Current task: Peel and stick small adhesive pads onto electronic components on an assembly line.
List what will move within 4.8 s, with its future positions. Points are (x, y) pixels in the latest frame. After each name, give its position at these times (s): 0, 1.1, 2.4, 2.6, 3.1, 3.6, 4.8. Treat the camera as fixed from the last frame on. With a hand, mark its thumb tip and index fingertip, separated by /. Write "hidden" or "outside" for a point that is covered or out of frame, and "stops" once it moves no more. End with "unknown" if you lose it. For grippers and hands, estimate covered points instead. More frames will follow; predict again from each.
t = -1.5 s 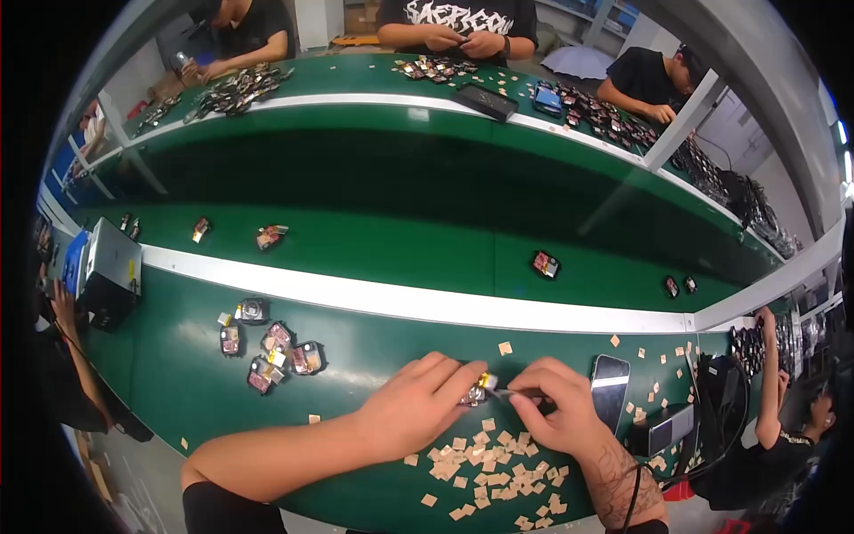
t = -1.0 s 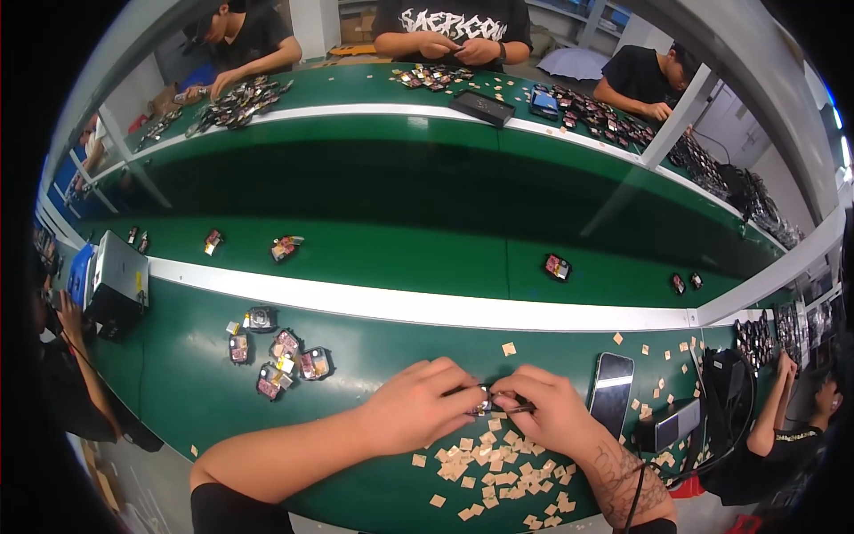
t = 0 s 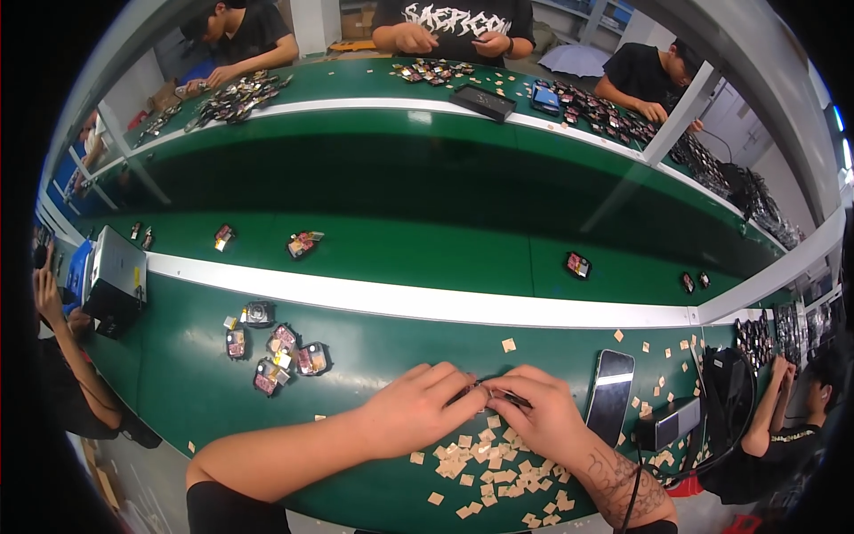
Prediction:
black electronic module: (478, 391) (496, 404) (489, 263) stops
black electronic module: (303, 244) (303, 244) (436, 307) (487, 385) (496, 387) (499, 387) (492, 392)
black tweezers: (508, 396) (509, 391) hidden hidden hidden hidden (528, 385)
left hand: (460, 414)/(480, 392) (472, 418)/(467, 396) (423, 328)/(431, 285) (477, 403)/(482, 358) (480, 414)/(500, 360) (490, 407)/(510, 360) (487, 408)/(507, 348)
right hand: (491, 403)/(488, 387) (485, 390)/(486, 380) (516, 372)/(513, 365) (520, 371)/(512, 357) (519, 408)/(513, 395) (528, 415)/(526, 404) (510, 395)/(515, 382)

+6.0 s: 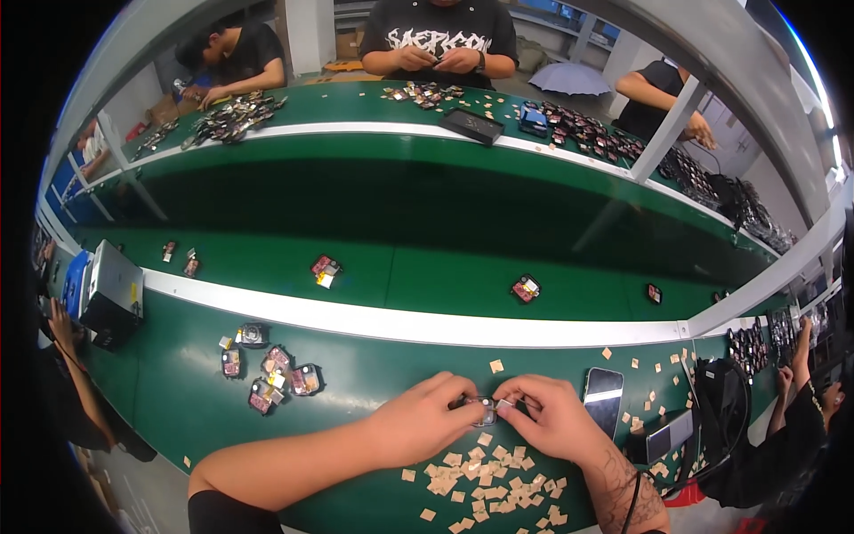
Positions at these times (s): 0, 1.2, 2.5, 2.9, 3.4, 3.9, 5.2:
black electronic module: (480, 411) (478, 410) (485, 274) stops
black electronic module: (326, 268) (326, 268) hidden (446, 331) (476, 416) (459, 418) (459, 416)
black tweezers: (518, 402) (509, 418) hidden hidden hidden (513, 412) (497, 423)
left hand: (468, 432)/(482, 413) (472, 429)/(479, 407) (395, 291)/(403, 257) (437, 343)/(456, 299) (462, 435)/(491, 389) (466, 436)/(491, 385) (455, 436)/(462, 421)
right hand: (504, 411)/(498, 396) (494, 415)/(489, 405) (507, 384)/(497, 377) (503, 393)/(492, 384) (500, 430)/(486, 414) (491, 417)/(490, 400) (485, 425)/(475, 408)

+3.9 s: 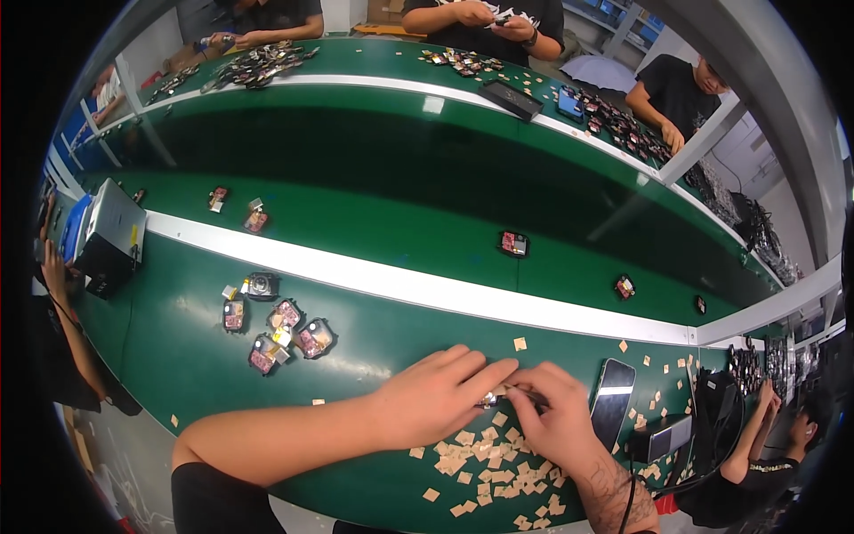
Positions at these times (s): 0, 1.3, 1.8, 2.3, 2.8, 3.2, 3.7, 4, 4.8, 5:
black electronic module: (490, 396) (485, 394) (488, 402) (489, 405) (488, 403) (487, 405) (498, 403) (498, 404) (552, 250) (552, 250)
black tweezers: (530, 395) (512, 405) (523, 403) (521, 405) (514, 406) (512, 406) (511, 391) (507, 390) hidden hidden
small tan adhesive pad: hidden (504, 410) (512, 398) (512, 407) (503, 409) (501, 405) (502, 385) (508, 376) (520, 354) (511, 361)
left hand: (478, 416)/(513, 365) (467, 415)/(476, 399) (472, 416)/(487, 393) (478, 419)/(494, 387) (476, 422)/(490, 386) (476, 420)/(493, 384) (473, 421)/(490, 381) (477, 411)/(494, 382) outside/(665, 529) outside
right hand: (506, 398)/(507, 380) (499, 406)/(491, 387) (493, 406)/(493, 389) (500, 406)/(499, 392) (503, 410)/(493, 387) (494, 405)/(491, 394) (495, 391)/(495, 373) (487, 398)/(488, 384) (511, 371)/(527, 339) (504, 373)/(517, 343)

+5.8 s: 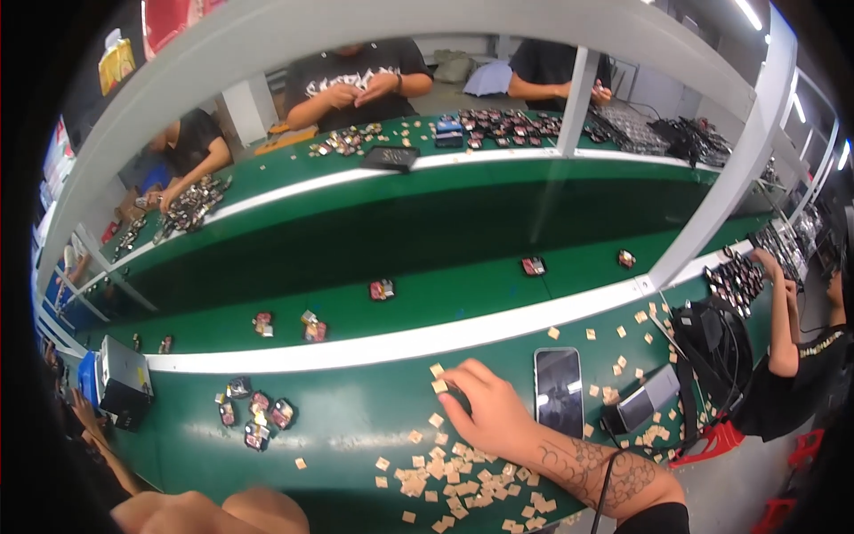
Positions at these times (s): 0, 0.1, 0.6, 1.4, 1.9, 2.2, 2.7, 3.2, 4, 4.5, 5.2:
black electronic module: (315, 328) (315, 328) (340, 325) (417, 419) (422, 410) (424, 416) (419, 416) (421, 413) (418, 413) (410, 414) (407, 416)
black tweezers: hidden hidden hidden hidden hidden hidden (463, 420) (476, 409) (471, 413) (459, 416) (454, 416)
small tan adhesive pad: (439, 386) (441, 384) (443, 416) hidden hidden hidden hidden hidden hidden hidden hidden
right hand: (444, 399)/(443, 379) (447, 396)/(443, 384) (442, 407)/(457, 411) (450, 420)/(433, 410) (462, 420)/(443, 408) (468, 423)/(455, 414) (456, 427)/(444, 410) (465, 415)/(451, 400) (462, 418)/(447, 402) (453, 423)/(439, 405) (446, 419)/(438, 407)

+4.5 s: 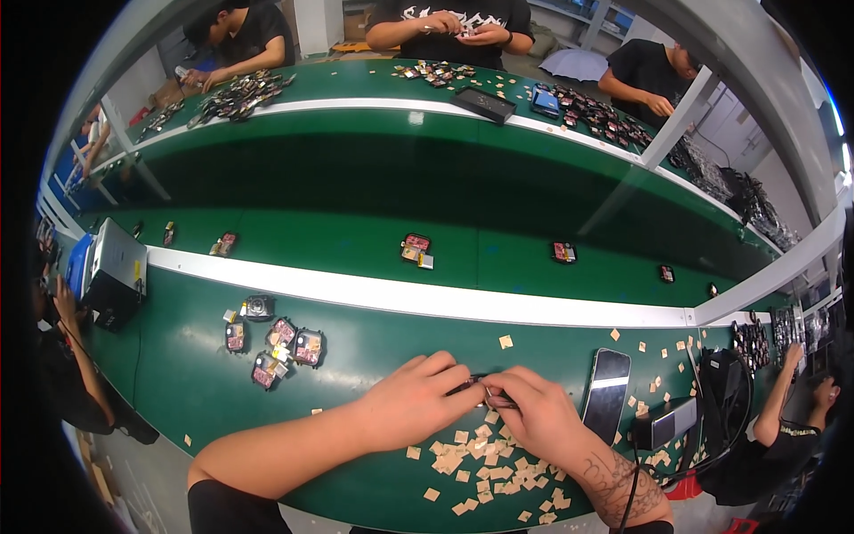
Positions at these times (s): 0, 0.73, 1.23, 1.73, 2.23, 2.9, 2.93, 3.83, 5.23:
black electronic module: (478, 392) (476, 392) (466, 390) (390, 250) (512, 253) stops
black electronic module: (416, 248) (416, 248) (416, 248) (416, 248) (452, 261) (475, 380) (476, 382) (474, 388) (479, 397)
black tweezers: (504, 398) (498, 396) (500, 391) (491, 382) hidden hidden hidden (507, 379) (507, 401)
left hand: (457, 411)/(471, 393) (462, 412)/(473, 388) (464, 403)/(476, 380) (408, 259)/(406, 242) (470, 288)/(490, 248) (461, 399)/(489, 356) (462, 400)/(490, 357) (461, 410)/(481, 374) (462, 419)/(474, 394)
right hand: (494, 403)/(488, 382) (488, 397)/(484, 383) (482, 396)/(489, 379) (482, 388)/(484, 373) (482, 390)/(479, 378) (501, 400)/(491, 385) (502, 403)/(491, 387) (496, 386)/(493, 364) (484, 406)/(485, 388)

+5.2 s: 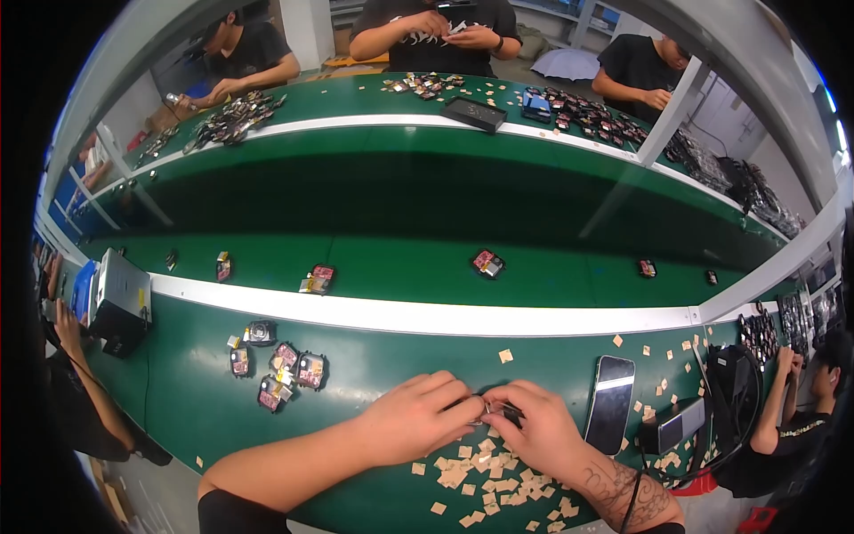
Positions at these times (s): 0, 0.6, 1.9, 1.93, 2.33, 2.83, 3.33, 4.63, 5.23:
black electronic module: (480, 411) (485, 409) (488, 279) (485, 274) (514, 266) stops
black electronic module: (319, 279) (319, 279) (319, 279) (319, 279) (368, 277) (390, 282) (460, 407) (473, 415) (464, 412)
left hand: (465, 432)/(476, 408) (468, 431)/(472, 410) (441, 266)/(436, 257) (438, 258)/(432, 249) (368, 294)/(378, 256) (396, 295)/(401, 266) (455, 437)/(476, 381) (464, 436)/(483, 395) (451, 437)/(470, 418)
right hand: (487, 419)/(487, 401) (487, 411)/(489, 396) (495, 388)/(508, 360) (494, 389)/(507, 362) (516, 380)/(507, 374) (513, 379)/(499, 369) (482, 428)/(461, 417) (496, 422)/(494, 409) (497, 419)/(485, 402)

